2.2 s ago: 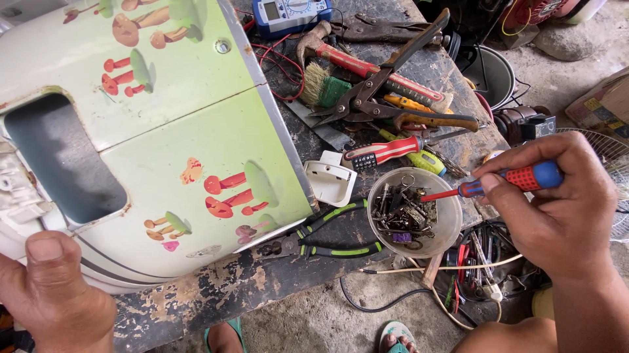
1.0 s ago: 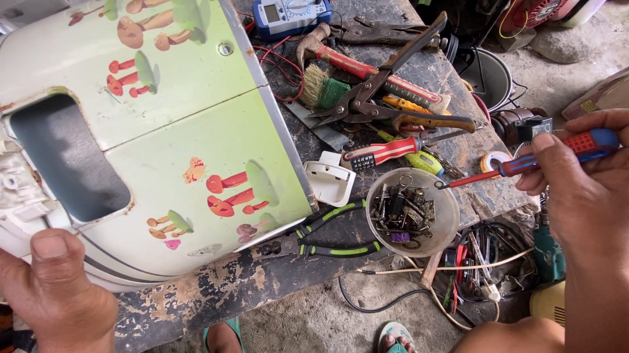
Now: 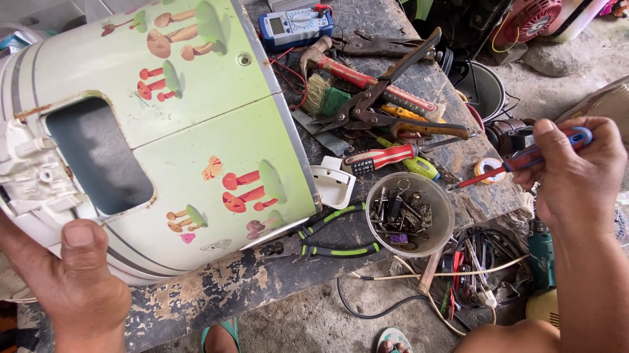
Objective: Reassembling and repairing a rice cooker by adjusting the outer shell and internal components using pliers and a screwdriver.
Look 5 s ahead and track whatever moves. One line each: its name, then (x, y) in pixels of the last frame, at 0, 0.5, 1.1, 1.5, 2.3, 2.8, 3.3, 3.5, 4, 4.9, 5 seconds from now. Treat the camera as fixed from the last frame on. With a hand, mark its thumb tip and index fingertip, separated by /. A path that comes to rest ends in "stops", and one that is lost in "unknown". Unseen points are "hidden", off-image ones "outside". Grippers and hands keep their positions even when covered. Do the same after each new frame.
red and blue screwdriver: (529, 159) (511, 168) (467, 203) (466, 199) (443, 206) (453, 189) (463, 176) (465, 179) (474, 176) (472, 185) (470, 188)
left hand: (77, 228)/outside (75, 228)/outside (73, 226)/(2, 186) (76, 228)/outside (75, 225)/outside (78, 225)/outside (76, 226)/outside (76, 224)/outside (76, 226)/outside (74, 223)/(1, 177) (74, 224)/outside
right hand: (542, 122)/(570, 128) (518, 147)/(545, 136) (445, 198)/(469, 186) (447, 200)/(481, 191) (430, 212)/(455, 198) (444, 190)/(474, 177) (461, 169)/(484, 163) (462, 174)/(486, 165) (472, 167)/(494, 162) (463, 186)/(491, 172) (461, 188)/(485, 179)

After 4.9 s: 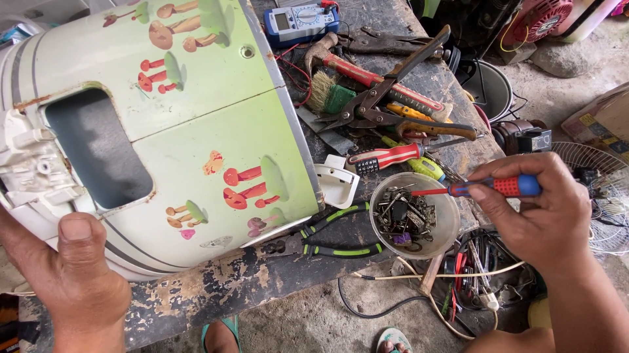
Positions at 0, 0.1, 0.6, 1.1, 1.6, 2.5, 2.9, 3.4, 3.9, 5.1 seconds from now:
red and blue screwdriver: (480, 188) (477, 192) (502, 198) (522, 197) (485, 215) (466, 216) (497, 209) (534, 209) (494, 212) (501, 192)
green and white rice cooker with mushroom print: (165, 133) (165, 134) (159, 128) (152, 132) (160, 134) (165, 132) (163, 129) (161, 128) (165, 128) (155, 129)
left hand: (74, 221)/(2, 172) (74, 221)/(0, 177) (74, 220)/outside (79, 217)/outside (83, 222)/outside (77, 216)/(4, 169) (74, 218)/outside (75, 218)/(17, 173) (78, 216)/(2, 156) (75, 217)/outside
right hand: (470, 189)/(499, 176) (468, 192)/(494, 182) (499, 198)/(543, 188) (522, 179)/(553, 184) (474, 208)/(498, 201) (455, 213)/(477, 206) (488, 200)/(505, 194) (545, 197)/(578, 199) (488, 200)/(514, 197) (498, 179)/(531, 180)

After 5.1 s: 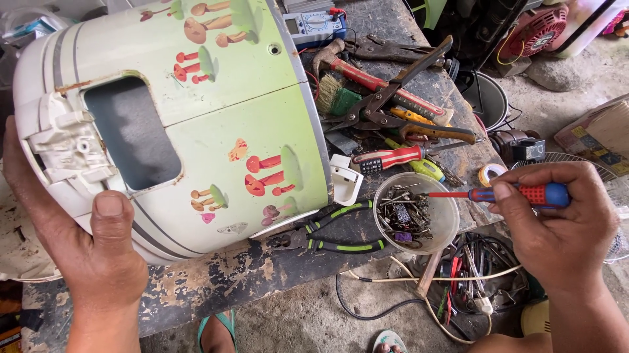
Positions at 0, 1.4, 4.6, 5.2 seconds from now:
red and blue screwdriver: (499, 195) (461, 215) (510, 206) (505, 199)
left hand: (105, 201)/(14, 126) (87, 218)/(88, 178) (82, 202)/(69, 182) (102, 188)/(16, 110)
right hand: (496, 183)/(527, 183) (452, 218)/(473, 212) (517, 202)/(543, 192) (503, 186)/(527, 188)

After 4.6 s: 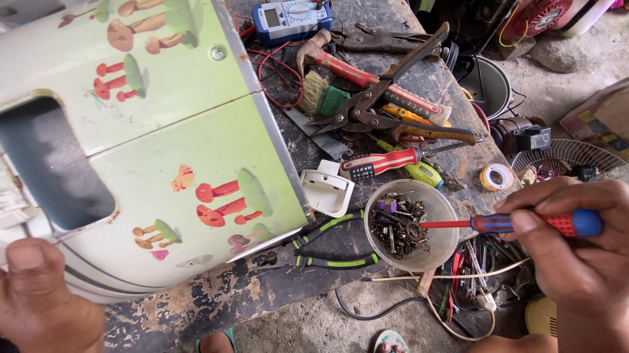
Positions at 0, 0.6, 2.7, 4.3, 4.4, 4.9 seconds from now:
red and blue screwdriver: (513, 224) (508, 215) (468, 240) (516, 216) (524, 218) (391, 244)
green and white rice cooker with mushroom print: (136, 142) (118, 142) (130, 133) (137, 129) (138, 128) (132, 156)
left hand: (24, 243)/(14, 217) (18, 247)/outside (30, 252)/(36, 214) (20, 240)/(60, 256) (25, 239)/(19, 212) (52, 196)/outside
right hand: (521, 219)/(551, 209) (505, 200)/(532, 204) (463, 234)/(486, 230) (528, 201)/(554, 206) (540, 206)/(564, 211) (409, 234)/(433, 226)

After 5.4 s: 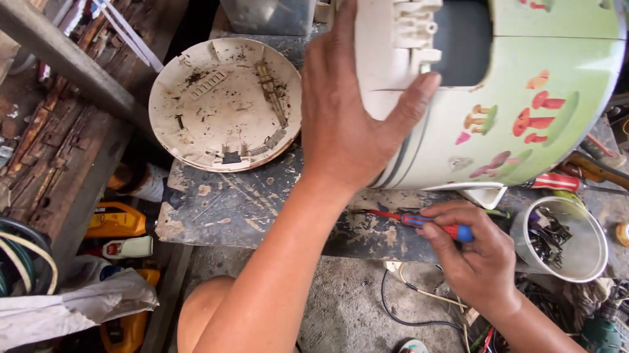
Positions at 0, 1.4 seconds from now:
red and blue screwdriver: (423, 224) outside
green and white rice cooker with mushroom print: (486, 78) (469, 87)
left hand: (430, 83)/outside (417, 80)/(356, 6)
right hand: (427, 231)/(441, 227) outside

